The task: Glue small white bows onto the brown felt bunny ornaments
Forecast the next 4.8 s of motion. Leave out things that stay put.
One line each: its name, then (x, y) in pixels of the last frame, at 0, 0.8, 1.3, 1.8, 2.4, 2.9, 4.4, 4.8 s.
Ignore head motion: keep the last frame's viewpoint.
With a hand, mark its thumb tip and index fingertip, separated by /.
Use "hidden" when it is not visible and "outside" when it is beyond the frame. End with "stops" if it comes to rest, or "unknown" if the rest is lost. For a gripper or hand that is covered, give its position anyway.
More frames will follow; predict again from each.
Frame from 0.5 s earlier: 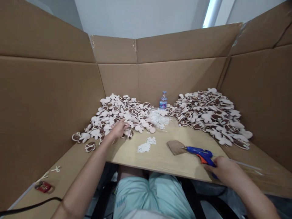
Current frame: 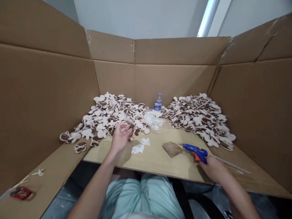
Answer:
blue hot glue gun: (198, 152) (187, 143) (182, 147) (178, 148) (179, 148) (179, 147) (198, 151) (198, 152)
brown felt bunny ornament: (130, 129) (145, 144) (148, 145) (149, 146) (150, 146) (150, 147) (143, 141) (138, 139)
left hand: (132, 128)/(129, 127) (146, 145)/(143, 144) (151, 151)/(150, 145) (154, 154)/(152, 147) (154, 155)/(151, 147) (154, 154)/(151, 146) (147, 147)/(143, 139) (142, 143)/(138, 136)
right hand: (200, 160)/(202, 166) (183, 150)/(185, 146) (179, 156)/(183, 155) (177, 158)/(179, 156) (179, 157)/(179, 157) (181, 157)/(181, 158) (196, 154)/(199, 157) (195, 155)/(199, 159)

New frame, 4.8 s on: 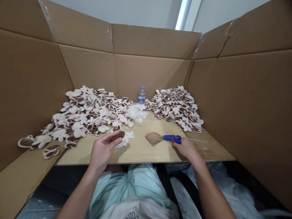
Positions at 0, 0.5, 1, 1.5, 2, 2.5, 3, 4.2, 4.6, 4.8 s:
brown felt bunny ornament: (119, 134) (114, 134) (111, 135) (112, 135) (114, 137) (117, 137) (119, 135) (121, 138) (123, 139) (126, 140)
small white bow piece: hidden hidden hidden hidden hidden (129, 139) (125, 142) (127, 145) hidden hidden
left hand: (123, 139)/(120, 132) (119, 138)/(116, 131) (115, 137)/(113, 131) (115, 139)/(114, 132) (117, 139)/(116, 133) (121, 142)/(119, 134) (122, 143)/(122, 137) (123, 147)/(122, 147) (123, 147)/(126, 146) (124, 148)/(127, 147)
right hand: (173, 142)/(176, 145) (168, 141)/(170, 140) (126, 131)/(125, 129) (124, 130)/(125, 128) (122, 129)/(123, 127) (131, 140)/(131, 140) (128, 142)/(128, 142) (129, 144)/(132, 147) (126, 149)/(130, 140) (127, 150)/(131, 141)

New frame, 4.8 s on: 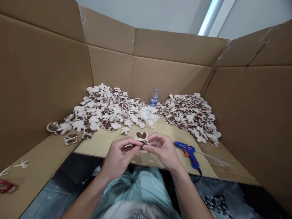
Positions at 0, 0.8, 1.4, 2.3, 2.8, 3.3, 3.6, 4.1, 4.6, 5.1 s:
blue hot glue gun: (188, 150) (188, 150) (188, 150) (188, 150) (188, 149) (188, 149) (192, 145) (193, 141) (192, 141) (191, 138)
brown felt bunny ornament: (125, 130) (125, 130) (125, 130) (125, 130) (125, 129) (128, 132) (131, 134) (126, 135) (127, 133) (136, 134)
left hand: (140, 147)/(143, 146) (142, 148)/(145, 147) (142, 149)/(144, 147) (127, 138)/(126, 133) (125, 134)/(124, 135) (124, 135)/(127, 131) (125, 136)/(130, 134) (124, 135)/(127, 131) (126, 135)/(129, 134) (133, 134)/(129, 130)
right hand: (143, 149)/(147, 141) (141, 155)/(149, 144) (146, 153)/(148, 144) (194, 128)/(194, 116) (186, 149)/(194, 156) (188, 155)/(192, 157) (190, 151)/(193, 154) (192, 147)/(192, 145) (191, 147)/(191, 146) (185, 143)/(188, 145)

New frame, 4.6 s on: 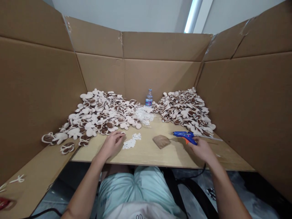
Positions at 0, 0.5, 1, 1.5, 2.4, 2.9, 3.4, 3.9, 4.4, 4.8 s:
blue hot glue gun: (187, 136) (184, 133) (169, 138) (163, 142) (164, 142) (165, 141) (181, 138) (185, 145) (179, 146) (179, 146)
brown felt bunny ornament: (121, 136) (126, 136) (129, 139) (131, 144) (131, 145) (132, 144) (131, 141) (127, 138) (118, 139) (113, 140)
left hand: (123, 138)/(125, 136) (128, 136)/(124, 133) (137, 145)/(138, 141) (142, 152)/(140, 142) (141, 152)/(139, 143) (141, 151)/(139, 142) (138, 148)/(136, 138) (133, 143)/(131, 135) (129, 142)/(128, 135) (129, 143)/(128, 135)
right hand: (187, 142)/(187, 141) (180, 139)/(183, 140) (167, 148)/(172, 145) (163, 154)/(166, 150) (166, 152)/(167, 149) (166, 151)/(167, 149) (180, 144)/(182, 146) (182, 146)/(187, 149) (142, 140)/(141, 138) (140, 139)/(139, 139)

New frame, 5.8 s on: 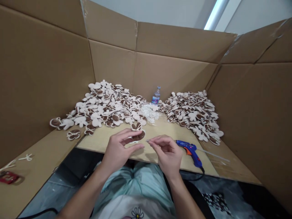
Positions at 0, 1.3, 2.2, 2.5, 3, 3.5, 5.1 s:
brown felt bunny ornament: (138, 132) (141, 136) (145, 144) (145, 146) (146, 148) (147, 153) hidden
small white bow piece: (148, 141) (146, 144) (147, 151) (147, 154) (148, 157) (148, 161) hidden
left hand: (145, 145)/(143, 133) (145, 146)/(146, 142) (148, 164)/(149, 146) (147, 159)/(149, 146) (150, 162)/(151, 148) (146, 168)/(142, 155) (115, 125)/(114, 119)
right hand: (151, 143)/(155, 143) (149, 145)/(157, 146) (146, 152)/(154, 143) (147, 157)/(154, 145) (147, 158)/(155, 144) (148, 156)/(147, 150) unknown

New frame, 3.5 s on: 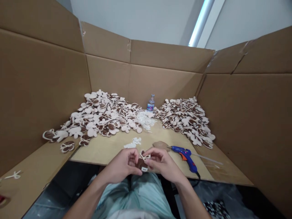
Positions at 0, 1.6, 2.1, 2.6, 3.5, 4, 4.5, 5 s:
blue hot glue gun: (184, 153) hidden (182, 139) (169, 146) (170, 146) (170, 146) (171, 146) (173, 145)
brown felt bunny ornament: hidden (110, 130) (128, 137) (142, 145) stops
left hand: (143, 177)/(138, 164) (111, 134)/(111, 128) (131, 140)/(124, 139) (143, 150)/(140, 149) stops

